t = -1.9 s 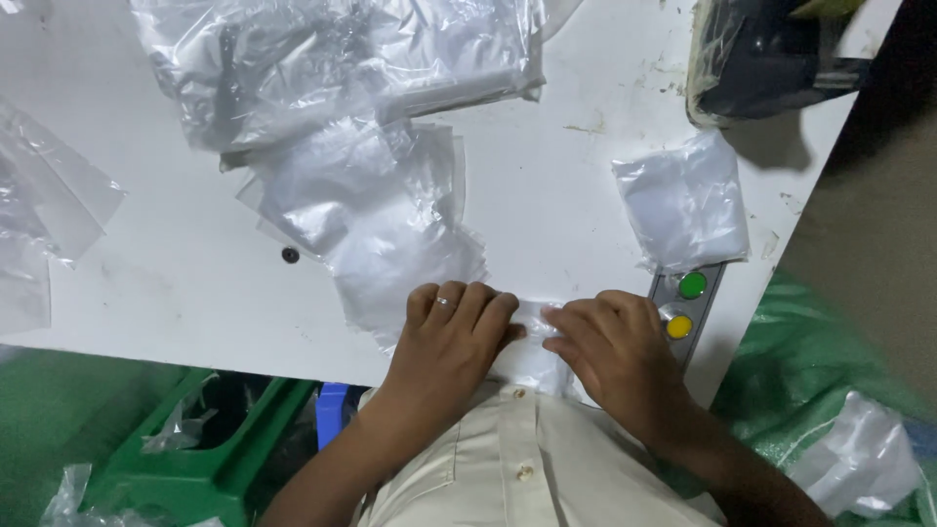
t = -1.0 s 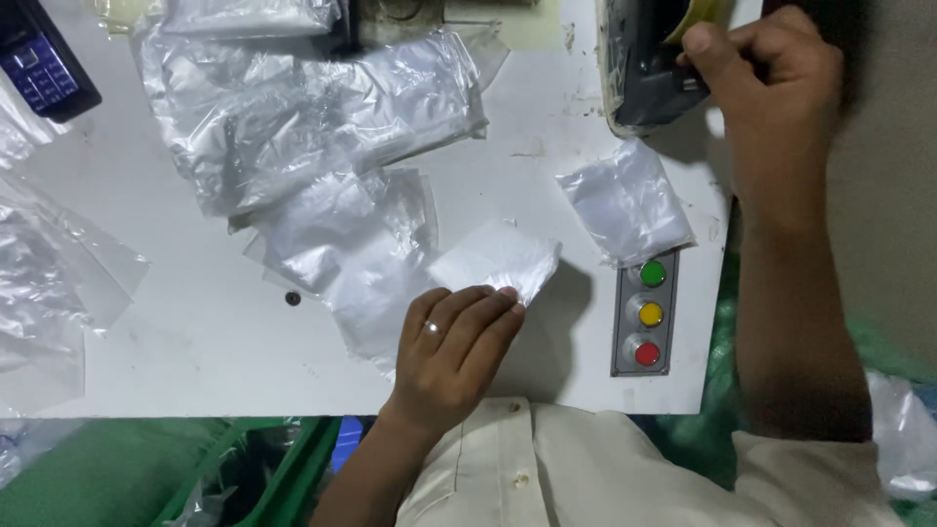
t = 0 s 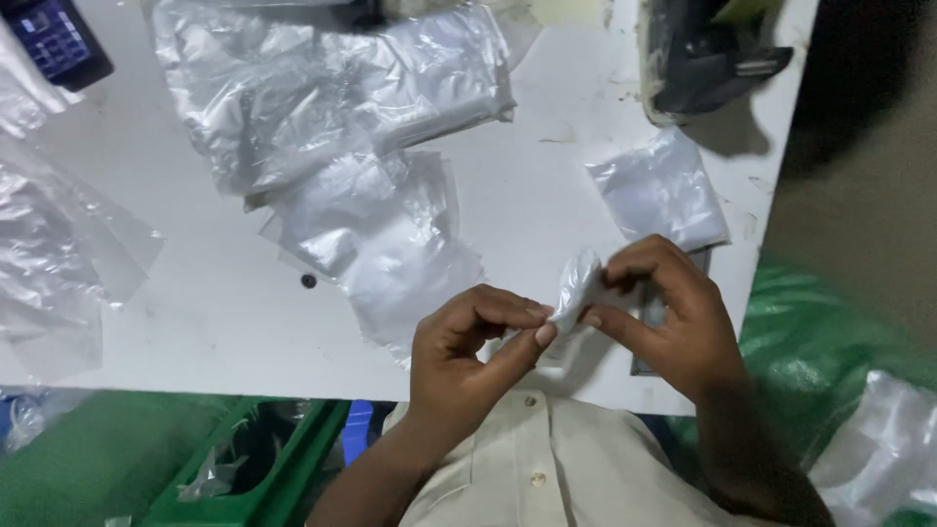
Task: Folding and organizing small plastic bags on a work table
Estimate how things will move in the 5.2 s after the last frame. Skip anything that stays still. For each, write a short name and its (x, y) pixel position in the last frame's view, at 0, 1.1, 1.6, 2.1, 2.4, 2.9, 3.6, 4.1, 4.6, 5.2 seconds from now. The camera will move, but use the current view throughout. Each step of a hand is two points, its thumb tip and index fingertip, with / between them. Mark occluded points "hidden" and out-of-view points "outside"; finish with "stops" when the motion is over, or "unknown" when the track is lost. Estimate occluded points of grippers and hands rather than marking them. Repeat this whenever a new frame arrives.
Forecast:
stack of small white plastic bags: (378, 249) (507, 425) (470, 408) (488, 329) (517, 322) (513, 327) (477, 324) (476, 308) (426, 353) (445, 344)
clear plastic wrapper bag: hidden hidden hidden hidden (86, 233) (130, 265) (293, 293) (388, 314) (384, 291) (419, 287)
left hand: (547, 328)/(537, 323) (443, 419)/(457, 371) (437, 378)/(409, 381) (314, 325)/(313, 322) (122, 268)/(119, 267) (96, 284)/(124, 289) (259, 306)/(282, 298) (357, 296)/(371, 295) (408, 315)/(403, 321) (384, 312)/(393, 320)
right hand: (585, 314)/(608, 270) (534, 396)/(513, 350) (518, 421)/(505, 389) (492, 352)/(496, 315) (534, 344)/(539, 288) (515, 338)/(529, 298) (490, 346)/(506, 331) (487, 313)/(496, 292) (454, 354)/(449, 319) (477, 352)/(434, 314)

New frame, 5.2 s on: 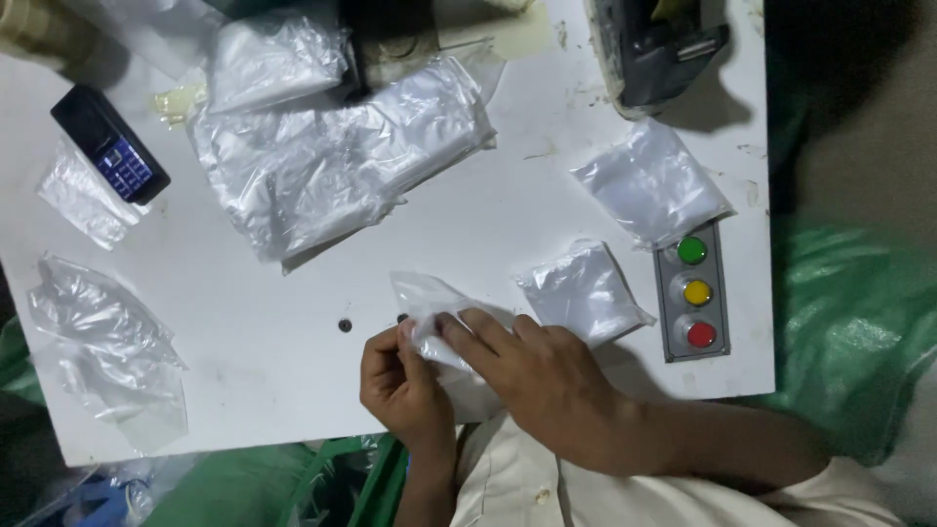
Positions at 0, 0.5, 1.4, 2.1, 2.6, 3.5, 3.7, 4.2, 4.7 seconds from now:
stack of small white plastic bags: (457, 348) (448, 323) (453, 249) (450, 294) (495, 352) (496, 352) (500, 352) (506, 351) (475, 317)
clear plastic wrapper bag: (432, 305) (406, 312) (432, 251) hidden hidden hidden hidden hidden hidden
left hand: (404, 332)/(415, 340) (471, 330)/(456, 321) (466, 304)/(455, 268) (452, 290)/(420, 261) (469, 340)/(460, 320) (471, 335)/(462, 331) (466, 336)/(465, 328) (476, 340)/(473, 338) (486, 350)/(478, 363)
right hand: (498, 356)/(450, 327) (478, 337)/(472, 293) (519, 248)/(506, 230) (460, 329)/(429, 289) (496, 342)/(483, 301) (502, 338)/(493, 304) (505, 335)/(508, 315) (503, 326)/(493, 299) outside

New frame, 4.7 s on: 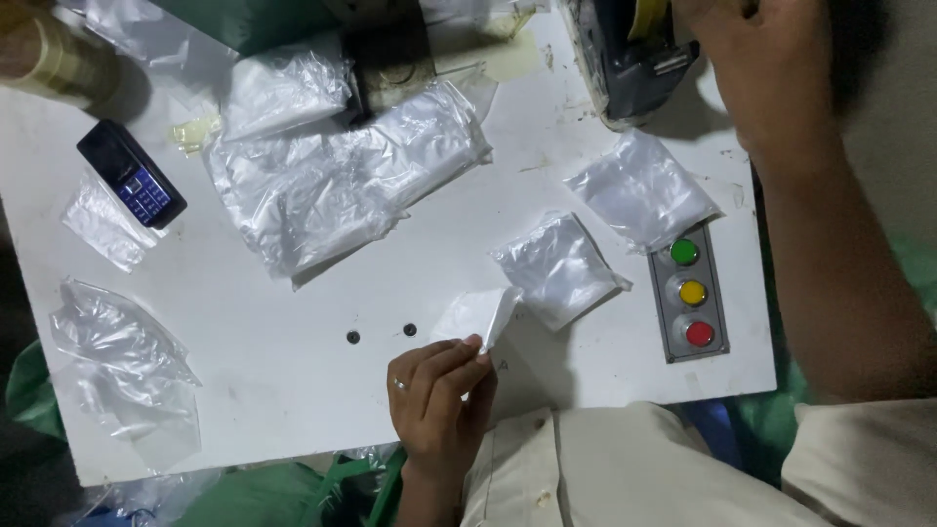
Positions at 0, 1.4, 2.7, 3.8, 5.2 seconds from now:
stack of small white plastic bags: (477, 319) (555, 270) hidden hidden hidden
bundle of translucent plastic bags: hidden hidden outside (588, 182) (541, 234)
stack of small white plastic bags: hidden hidden hidden (419, 312) (400, 321)
loose stack of translucent bags: hidden hidden hidden (314, 234) (325, 266)
left hand: (488, 351)/(481, 363) (515, 291)/(504, 264) (97, 39)/(126, 81) (348, 295)/(302, 254) (571, 305)/(540, 314)
right hand: outside (547, 277)/(583, 222) outside (586, 224)/(614, 199) (596, 277)/(604, 225)

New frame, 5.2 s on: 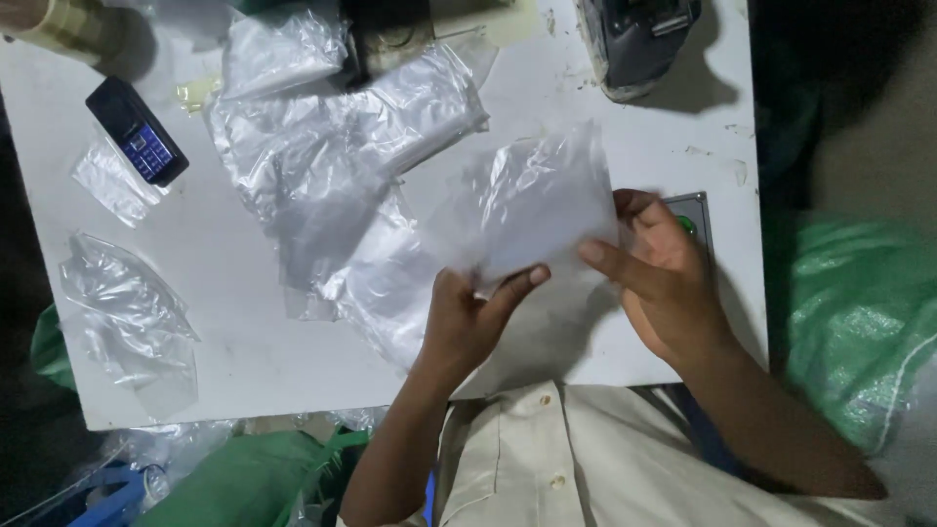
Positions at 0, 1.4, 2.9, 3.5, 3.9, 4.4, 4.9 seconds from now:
bundle of translucent plastic bags: (530, 205) (547, 274) (525, 282) (498, 309) (518, 318) (559, 264) (552, 281)
clear plastic wrapper bag: hidden hidden (238, 361) (446, 318) (503, 262) (523, 244) (532, 271)
left hand: (558, 279)/(528, 288) (197, 360)/(196, 359) (234, 383)/(224, 370) (435, 304)/(445, 314) (503, 274)/(501, 290) (555, 273)/(546, 266) (637, 320)/(625, 307)
right hand: (584, 251)/(596, 200) (545, 303)/(547, 278) (524, 307)/(535, 270) (503, 331)/(507, 302) (540, 334)/(539, 330) (568, 309)/(564, 254) (605, 359)/(612, 361)

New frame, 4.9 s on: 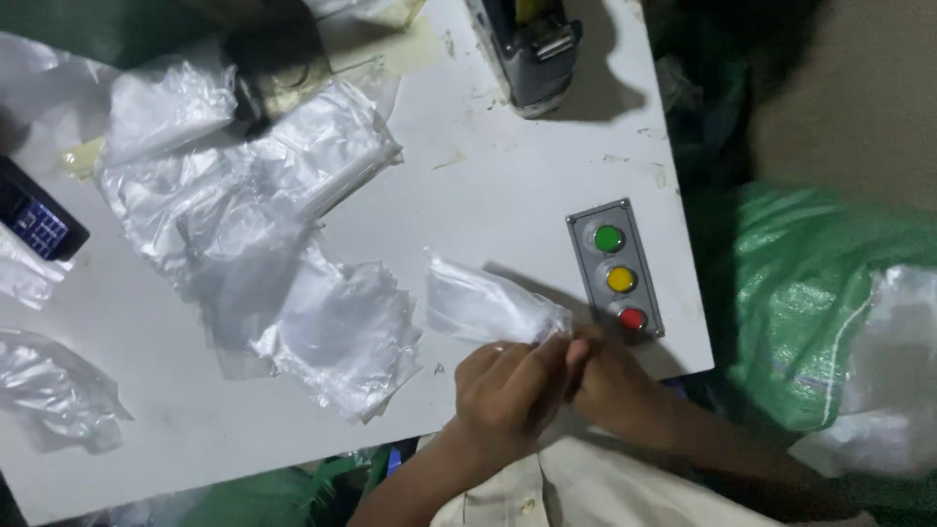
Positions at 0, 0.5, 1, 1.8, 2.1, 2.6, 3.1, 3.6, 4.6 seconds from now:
bundle of translucent plastic bags: (495, 307) (502, 242) (493, 272) (505, 341) (503, 348) (503, 344) (477, 344) (434, 293) (576, 266)
clear plastic wrapper bag: (476, 297) (487, 239) hidden hidden hidden hidden hidden hidden hidden
left hand: (576, 349)/(563, 335) (524, 296)/(508, 244) (487, 279)/(467, 251) (495, 327)/(478, 321) (483, 328)/(469, 323) (469, 321)/(463, 319) (444, 340)/(446, 339) (454, 324)/(456, 341) (396, 355)/(390, 347)
right hand: (566, 370)/(572, 372) (537, 268)/(549, 231) (503, 368)/(498, 318) (520, 333)/(514, 303) (514, 326)/(509, 308) (503, 315)/(508, 298) (526, 253)/(523, 226) (559, 41)/(587, 76) (540, 276)/(566, 263)

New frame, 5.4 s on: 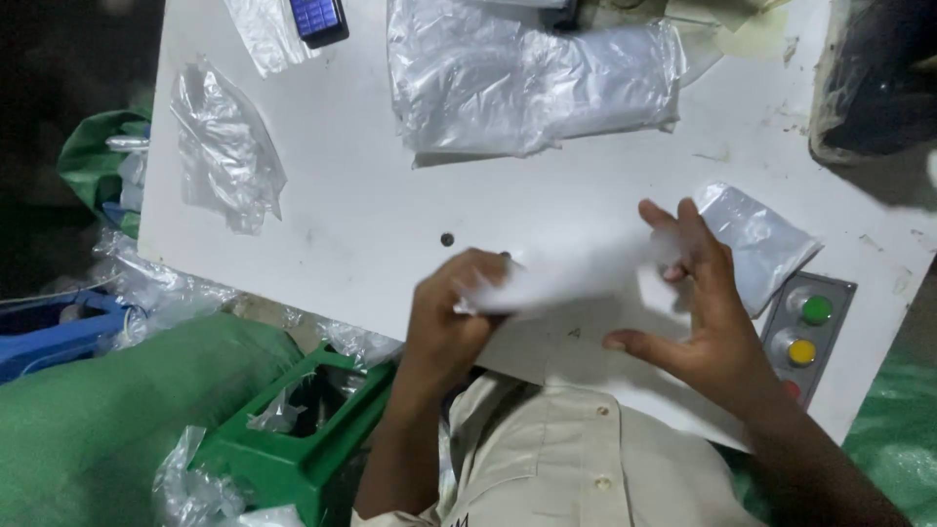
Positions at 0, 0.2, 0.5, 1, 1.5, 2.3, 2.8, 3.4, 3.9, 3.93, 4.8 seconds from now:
stack of small white plastic bags: (564, 275) (588, 387) (589, 403) (581, 351) (597, 368) (595, 323) (570, 326) (567, 284) (632, 264) (632, 269) (615, 339)
clear plastic wrapper bag: hidden hidden hidden hidden (211, 145) (570, 260) (553, 264) (561, 265) (615, 262) (614, 265) hidden
left hand: (501, 307)/(512, 280) (572, 437)/(568, 423) (572, 364)/(538, 400) (551, 347)/(558, 300) (254, 163)/(247, 168) (545, 275)/(555, 298) (575, 287)/(571, 297) (641, 340)/(630, 331) (591, 310)/(586, 290) (595, 310)/(591, 287) (606, 320)/(600, 297)
right hand: (605, 357)/(651, 227) (628, 426)/(610, 409) (595, 432)/(588, 386) (575, 355)/(583, 310) (589, 363)/(582, 338) (594, 332)/(600, 310) (574, 348)/(571, 317) (605, 350)/(587, 350) (675, 270)/(687, 243) (663, 274)/(685, 245) (619, 345)/(646, 282)

